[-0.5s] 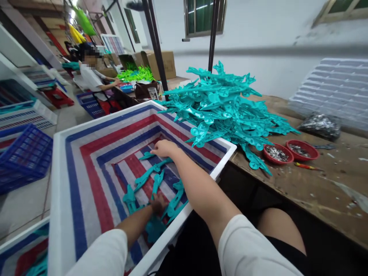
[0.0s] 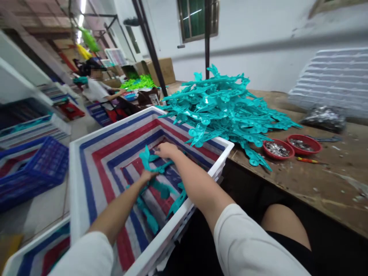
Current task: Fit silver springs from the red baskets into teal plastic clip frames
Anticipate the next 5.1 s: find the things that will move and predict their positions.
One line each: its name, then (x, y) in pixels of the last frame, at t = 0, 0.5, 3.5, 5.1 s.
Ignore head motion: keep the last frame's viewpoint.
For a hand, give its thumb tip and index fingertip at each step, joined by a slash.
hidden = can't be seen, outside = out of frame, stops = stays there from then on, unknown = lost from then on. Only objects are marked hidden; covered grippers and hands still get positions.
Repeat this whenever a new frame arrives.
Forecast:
right hand: (155, 154)/(157, 152) (141, 159)/(138, 148) (136, 151)/(138, 144) (147, 156)/(150, 155)

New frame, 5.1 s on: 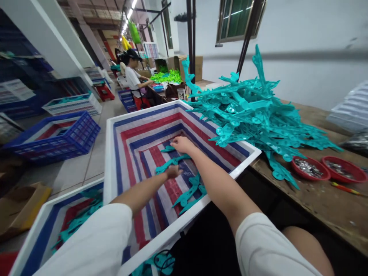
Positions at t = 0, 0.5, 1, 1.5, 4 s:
teal plastic clip frame: (189, 192) (164, 160) (139, 126) (125, 113) hidden
teal plastic clip frame: (171, 163) (171, 163) (171, 163) (171, 163) (148, 118)
right hand: (169, 146)/(171, 145) (171, 143)/(173, 143) (157, 153)/(160, 143) (161, 138)/(162, 138) (164, 146)/(165, 136)

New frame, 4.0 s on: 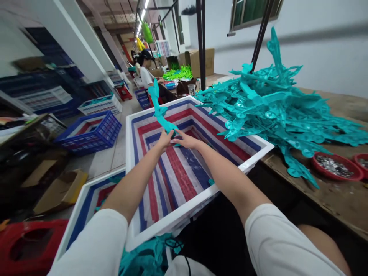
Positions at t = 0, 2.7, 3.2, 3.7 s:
teal plastic clip frame: hidden hidden (181, 125) (171, 127)
right hand: (175, 139)/(176, 130) (178, 118)/(179, 126) (179, 138)/(186, 141) (173, 135)/(173, 131)

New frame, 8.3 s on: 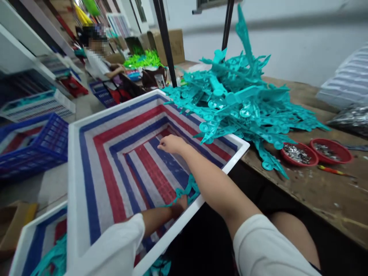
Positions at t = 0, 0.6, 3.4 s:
teal plastic clip frame: (194, 189) (194, 189) (156, 109)
right hand: (157, 147)/(160, 148) (138, 153)/(140, 143) (159, 128)/(157, 125)

